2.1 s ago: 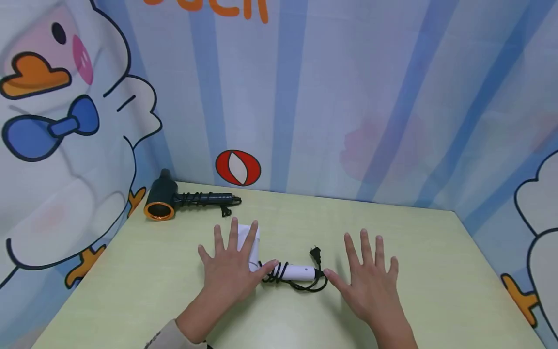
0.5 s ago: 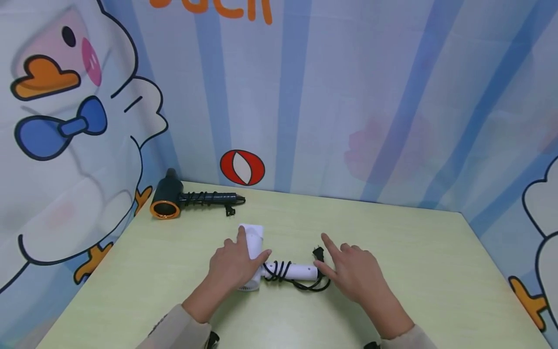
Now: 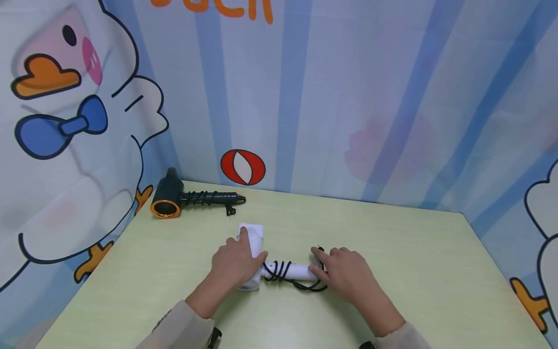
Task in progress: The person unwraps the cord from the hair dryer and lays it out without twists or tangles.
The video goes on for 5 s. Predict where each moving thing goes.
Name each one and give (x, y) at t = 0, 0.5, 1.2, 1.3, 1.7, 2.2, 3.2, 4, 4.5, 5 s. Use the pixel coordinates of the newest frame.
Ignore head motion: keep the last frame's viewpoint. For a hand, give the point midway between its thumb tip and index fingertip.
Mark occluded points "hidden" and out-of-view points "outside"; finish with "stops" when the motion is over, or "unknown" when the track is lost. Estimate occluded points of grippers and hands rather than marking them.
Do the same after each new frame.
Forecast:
white hair dryer with black cord: (273, 269) (273, 269) (274, 269) (273, 269) (273, 269) (273, 269) (271, 259) (272, 252) (271, 245) (270, 242)
left hand: (255, 236) (255, 236) (257, 235) (257, 235) (256, 235) (256, 234) (255, 225) (260, 218) (258, 212) (258, 208)
right hand: (309, 254) (313, 261) (317, 254) (316, 252) (316, 250) (317, 245) (316, 243) (316, 251) (317, 262) (320, 267)

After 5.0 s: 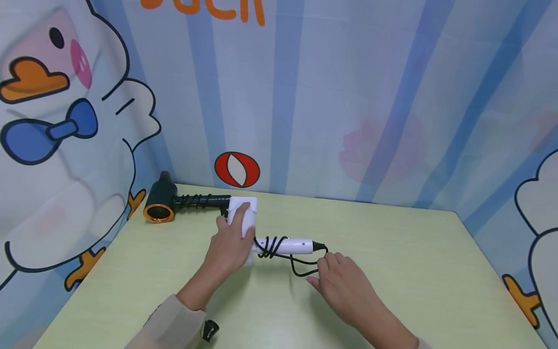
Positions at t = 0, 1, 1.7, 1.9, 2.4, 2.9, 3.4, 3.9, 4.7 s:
right hand: (316, 268) (330, 258) (335, 246) (335, 242) (334, 234) (335, 230) (336, 234) (334, 246) (331, 265)

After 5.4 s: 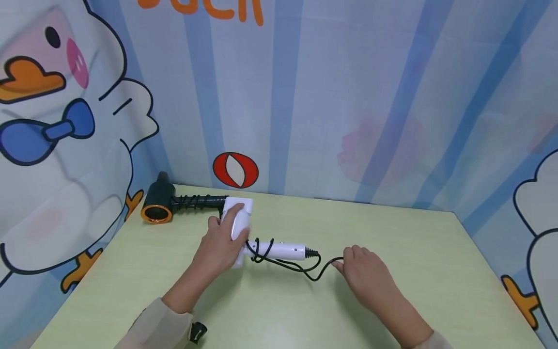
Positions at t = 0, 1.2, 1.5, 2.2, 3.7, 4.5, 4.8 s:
white hair dryer with black cord: (258, 248) (254, 258) (255, 259) (258, 260) (255, 256) (251, 252) (248, 249)
right hand: (337, 259) (336, 239) (337, 232) (341, 228) (347, 253) (339, 273) (335, 279)

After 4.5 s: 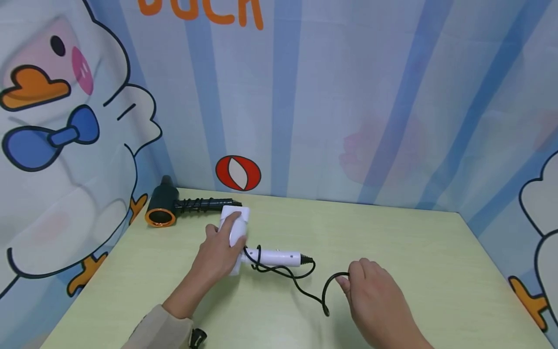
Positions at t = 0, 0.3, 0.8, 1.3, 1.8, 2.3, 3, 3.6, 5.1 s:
right hand: (342, 276) (339, 281) (343, 277) (348, 266) (351, 253) (350, 240) (347, 229) (357, 234) (385, 254)

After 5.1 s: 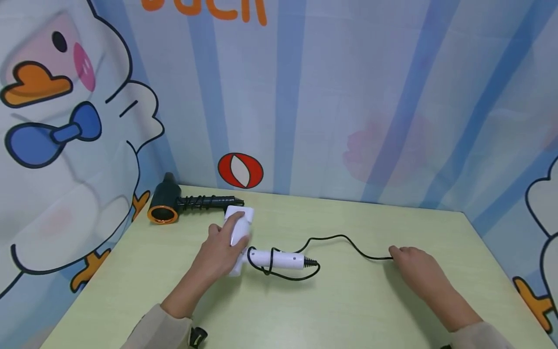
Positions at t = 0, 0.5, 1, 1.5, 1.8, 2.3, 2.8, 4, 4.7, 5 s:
right hand: (387, 253) (385, 267) (381, 262) (381, 255) (377, 251) (363, 237) (341, 226) (320, 237) (324, 241) (325, 241)

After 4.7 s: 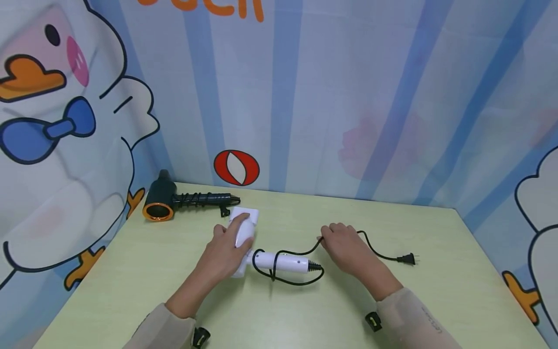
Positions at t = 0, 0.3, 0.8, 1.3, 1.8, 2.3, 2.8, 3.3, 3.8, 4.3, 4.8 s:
white hair dryer with black cord: (261, 259) (261, 258) (261, 259) (260, 259) (260, 254) (259, 253) (259, 249) stops
right hand: (320, 238) (321, 238) (322, 233) (325, 231) (328, 240) (324, 257) (324, 271) (332, 279) (338, 274) (341, 263) (341, 255)

